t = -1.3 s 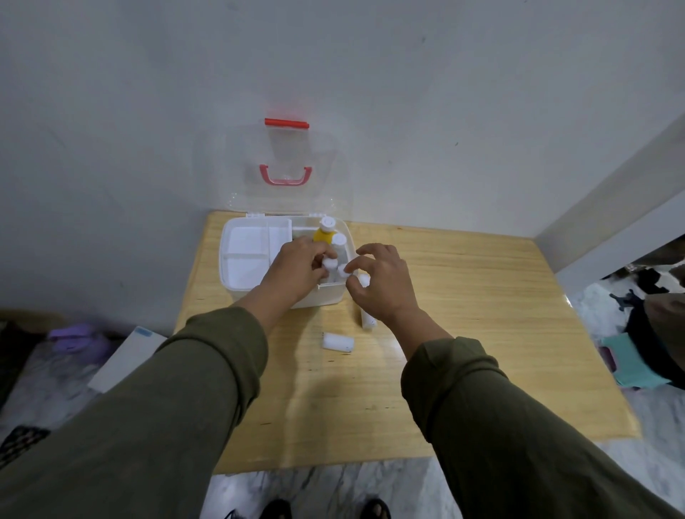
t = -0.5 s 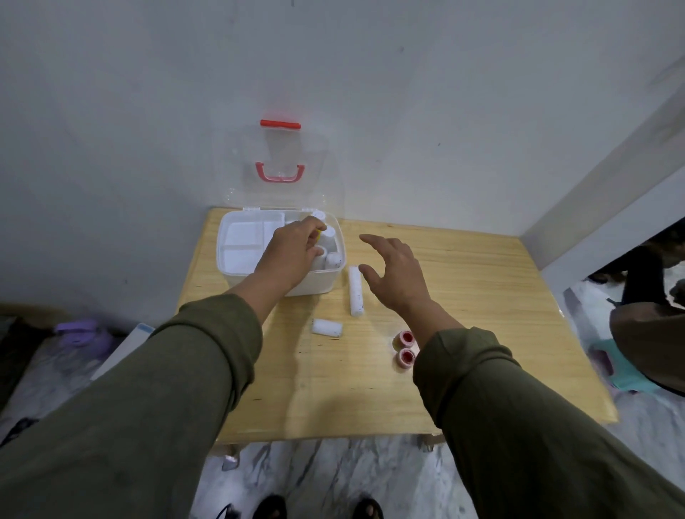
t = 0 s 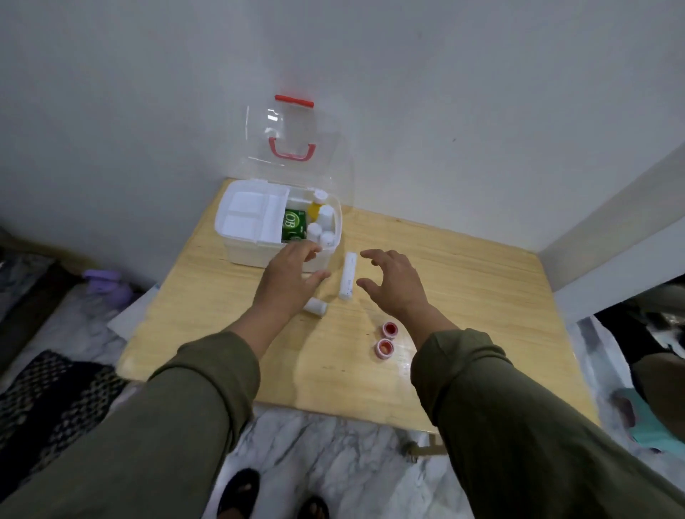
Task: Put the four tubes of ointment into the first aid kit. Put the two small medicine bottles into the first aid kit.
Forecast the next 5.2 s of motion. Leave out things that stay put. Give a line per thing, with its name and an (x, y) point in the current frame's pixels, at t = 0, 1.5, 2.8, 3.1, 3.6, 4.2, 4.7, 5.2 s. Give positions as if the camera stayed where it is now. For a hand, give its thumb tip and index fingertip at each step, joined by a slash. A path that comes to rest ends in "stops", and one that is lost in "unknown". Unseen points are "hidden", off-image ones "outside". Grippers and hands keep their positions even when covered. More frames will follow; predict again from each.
short white gauze roll: (316, 306) (318, 267) (234, 222) stops
long white gauze roll: (348, 275) (371, 239) (266, 207) (267, 207) (269, 214) (271, 222) stops
red and white tape roll: (384, 348) (384, 348) (384, 348) (384, 348) (384, 348) (384, 348) (382, 345) (370, 303)
red and white tape roll: (390, 330) (390, 330) (390, 330) (390, 330) (390, 330) (390, 330) (387, 327) (400, 295)
left hand: (328, 272)/(319, 250) (319, 285)/(313, 249) (233, 228)/(232, 197) (232, 227)/(234, 202) (292, 232)/(285, 204) (399, 357)/(376, 323) (398, 353)/(380, 336) (382, 313)/(367, 294)
right hand: (361, 278)/(363, 252) (367, 258)/(379, 248) (264, 214)/(286, 211) (263, 214)/(284, 219) (344, 237)/(357, 221) (409, 330)/(395, 301) (391, 337)/(379, 317) (404, 306)/(395, 284)

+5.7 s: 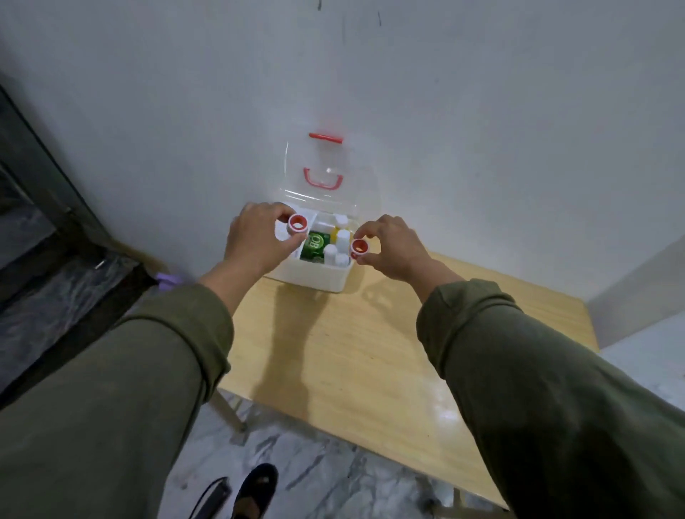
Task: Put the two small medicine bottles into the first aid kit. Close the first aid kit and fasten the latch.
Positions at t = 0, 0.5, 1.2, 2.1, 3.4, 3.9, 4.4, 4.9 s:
red and white tape roll: (298, 224) (270, 203) (274, 216) stops
red and white tape roll: (360, 247) (292, 215) (283, 220) stops
clear first aid kit lid with red handle and latch: (322, 174) (322, 174) (322, 174) (321, 175) (300, 230) (302, 230) (302, 232) (307, 231)
left hand: (303, 230)/(294, 218) (271, 205)/(269, 196) (273, 218)/(276, 203) (264, 127)/(269, 137) (233, 215)/(245, 235) (243, 234)/(251, 224) (264, 255)/(264, 217) (257, 248)/(266, 218)
right hand: (355, 257)/(355, 237) (281, 220)/(291, 208) (274, 221)/(284, 210) (344, 137)/(368, 134) (321, 235)/(330, 242) (307, 248)/(313, 244) (296, 270)/(311, 229) (297, 268)/(310, 224)

